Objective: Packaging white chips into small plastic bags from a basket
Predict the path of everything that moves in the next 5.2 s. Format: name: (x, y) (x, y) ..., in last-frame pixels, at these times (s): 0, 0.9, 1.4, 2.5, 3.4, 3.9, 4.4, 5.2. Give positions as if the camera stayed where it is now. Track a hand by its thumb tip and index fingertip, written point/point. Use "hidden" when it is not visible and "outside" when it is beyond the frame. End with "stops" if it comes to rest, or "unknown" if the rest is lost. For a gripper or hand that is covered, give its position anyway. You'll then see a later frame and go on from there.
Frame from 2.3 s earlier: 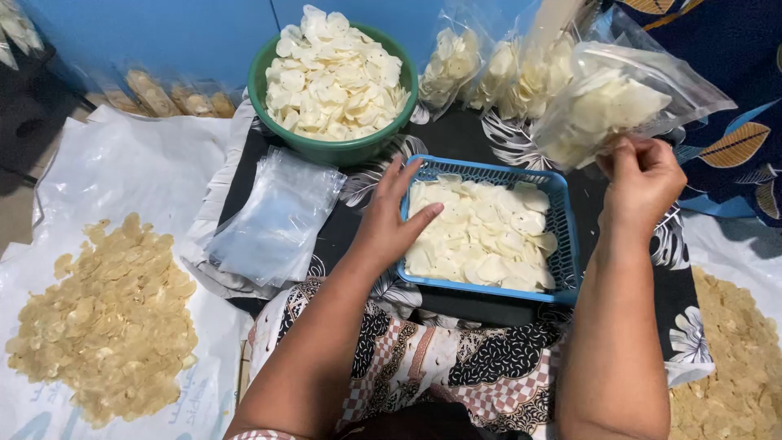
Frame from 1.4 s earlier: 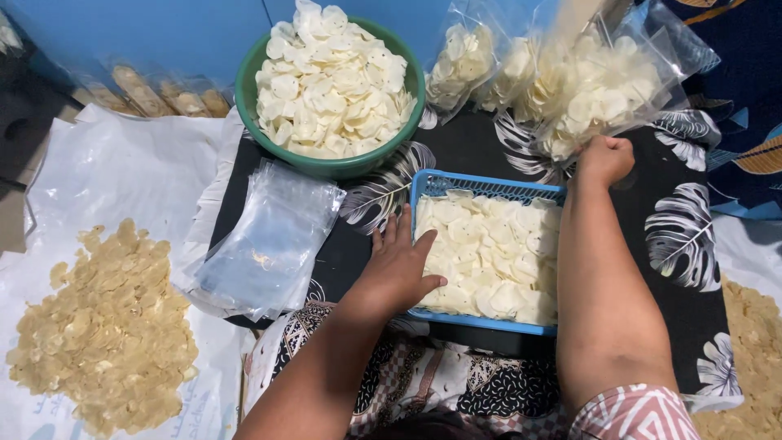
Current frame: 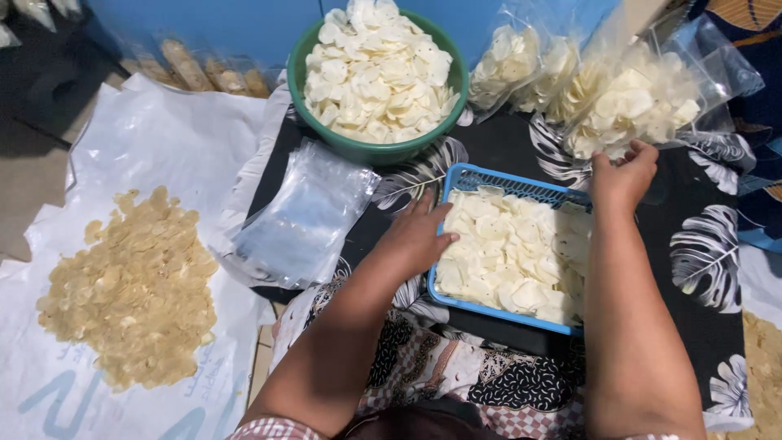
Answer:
clear plastic bag filled with white chips: (635, 104) outside stops
small clear plastic bag: hidden (353, 176) (516, 171) (549, 186) (525, 179) (457, 218) (537, 183) (511, 198)
left hand: (453, 237)/(447, 204) (349, 171)/(351, 160) (520, 249)/(548, 248) (514, 263)/(536, 219) (498, 231)/(515, 179) (523, 257)/(544, 203) (560, 284)/(604, 249) (536, 253)/(496, 182)
right hand: (599, 154)/(634, 144) (569, 222)/(565, 216) (561, 239)/(550, 224) (525, 256)/(533, 239) (534, 269)/(518, 256) (529, 263)/(518, 231) (562, 262)/(551, 210) (509, 268)/(566, 210)

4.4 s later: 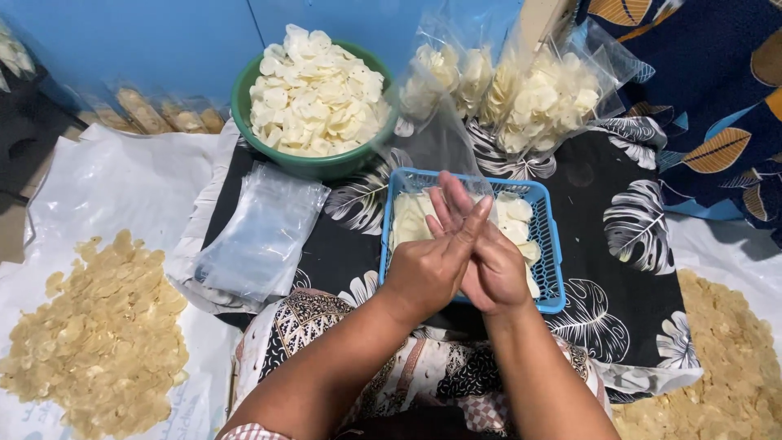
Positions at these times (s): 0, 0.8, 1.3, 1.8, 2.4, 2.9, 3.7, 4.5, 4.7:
small clear plastic bag: (434, 159) (420, 176) (395, 168) (384, 179) (397, 178) (438, 185) (424, 209) (472, 211) (469, 226)
left hand: (466, 243)/(489, 205) (446, 221)/(414, 168) (391, 198)/(405, 159) (299, 157)/(331, 131) (410, 191)/(384, 164) (457, 239)/(451, 196) (446, 212)/(451, 183) (391, 187)/(385, 153) (402, 186)/(413, 164)
right hand: (466, 224)/(453, 182) (427, 237)/(460, 178) (446, 244)/(436, 213) (468, 227)/(425, 221) (424, 255)/(394, 219) (436, 227)/(434, 170) (402, 226)/(393, 188) (473, 189)/(447, 147) (462, 203)/(426, 163)

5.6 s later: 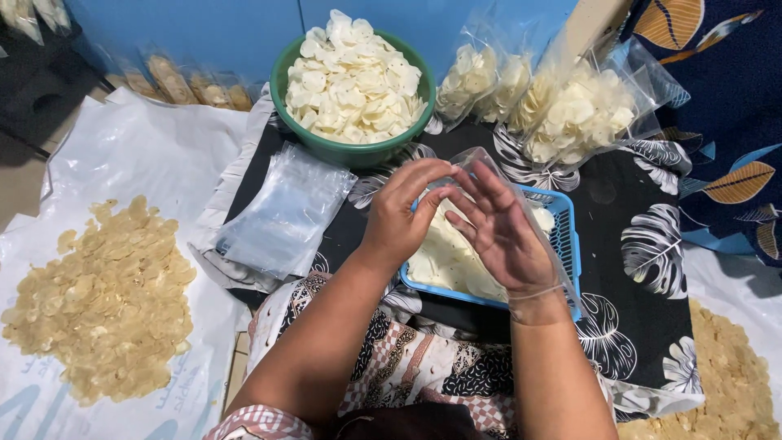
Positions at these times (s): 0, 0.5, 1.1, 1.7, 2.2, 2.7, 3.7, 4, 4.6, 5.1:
small clear plastic bag: (513, 226) (506, 233) (514, 238) (497, 197) (485, 211) (478, 223) (474, 226) (499, 223) (486, 244) (485, 243)
left hand: (448, 190)/(454, 171) (451, 190)/(443, 185) (458, 208)/(454, 194) (393, 150)/(371, 132) (506, 249)/(498, 216) (478, 204)/(470, 188) (508, 217)/(447, 180) (439, 181)/(430, 158) (424, 174)/(433, 184) (423, 170)/(434, 181)
right hand: (519, 202)/(475, 162) (513, 210)/(475, 185) (484, 222)/(468, 209) (519, 197)/(511, 145) (458, 205)/(479, 157) (471, 190)/(462, 150) (459, 196)/(460, 148) (506, 189)/(489, 142) (511, 209)/(461, 193) (499, 208)/(464, 161)

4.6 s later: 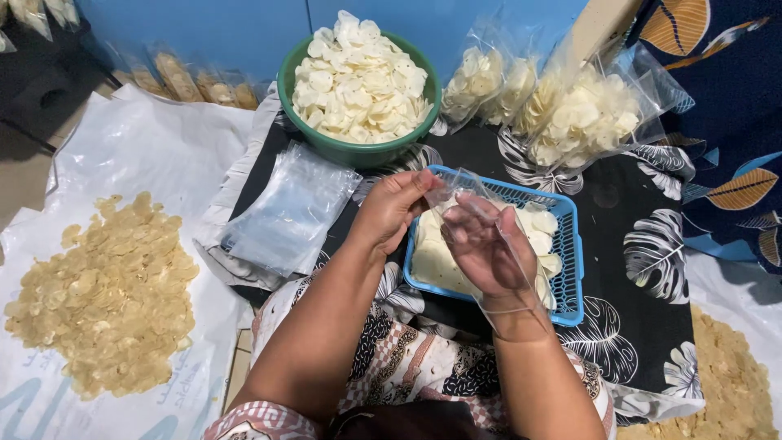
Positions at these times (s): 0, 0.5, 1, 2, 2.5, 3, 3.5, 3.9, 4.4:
small clear plastic bag: (489, 244) (488, 243) (447, 214) (471, 216) (492, 231) (499, 231) (490, 239) (469, 240) (445, 217)
left hand: (428, 174)/(437, 183) (428, 170)/(438, 180) (428, 174)/(432, 152) (425, 214)/(426, 140) (497, 246)/(456, 177) (528, 255)/(455, 181) (474, 202)/(431, 158) (449, 183)/(427, 156) (430, 169)/(400, 139)
right hand: (514, 210)/(464, 193) (502, 207)/(469, 161) (422, 228)/(411, 197) (467, 226)/(470, 180) (462, 183)/(471, 151) (479, 204)/(490, 141) (472, 211)/(468, 163) (451, 203)/(451, 170) (434, 216)/(434, 178)

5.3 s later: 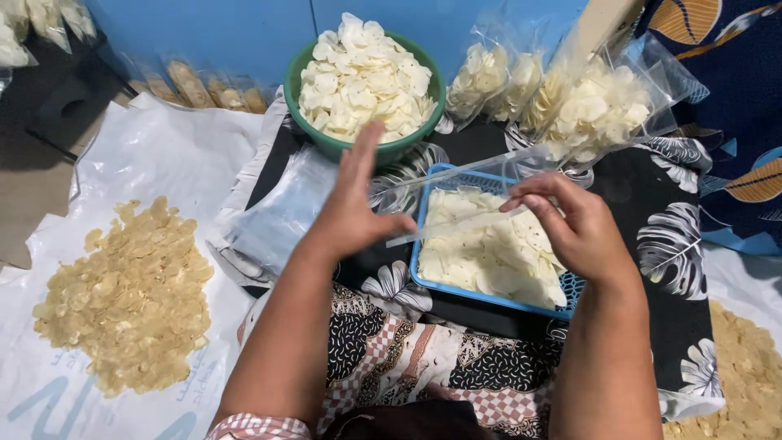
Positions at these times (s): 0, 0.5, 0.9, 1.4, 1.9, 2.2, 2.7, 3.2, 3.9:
small clear plastic bag: (455, 196) (442, 188) (422, 165) (436, 178) (446, 197) (450, 192) stops
white chip: hidden hidden hidden (517, 198) (483, 187) hidden hidden hidden hidden
left hand: (426, 233)/(380, 122) (438, 231)/(424, 149) (439, 205)/(404, 136) (446, 229)/(424, 157) (454, 246)/(443, 169) (453, 242)/(440, 167) (452, 233)/(431, 160) (450, 233)/(429, 162) (447, 238)/(431, 165)
right hand: (524, 202)/(511, 194) (488, 209)/(482, 191) (505, 235)/(499, 214) (521, 199)/(515, 192) (493, 200)/(484, 171) (489, 197)/(490, 168) (478, 249)/(481, 226) (482, 236)/(484, 229) (507, 188)/(499, 175)

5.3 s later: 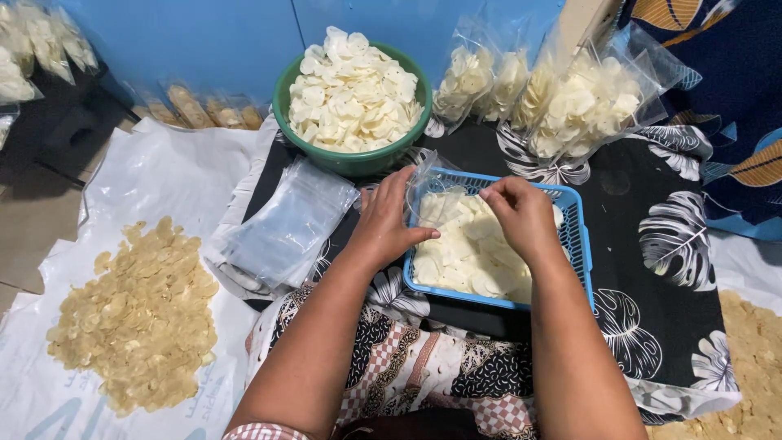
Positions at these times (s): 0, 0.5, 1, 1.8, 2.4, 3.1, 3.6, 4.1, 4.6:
right hand: (487, 198)/(487, 199) (497, 228)/(488, 225) (476, 186)/(466, 183) (445, 254)/(441, 250) (479, 188)/(471, 178) (450, 262)/(449, 245) (471, 228)/(471, 227) (477, 186)/(469, 170) (448, 253)/(448, 237)

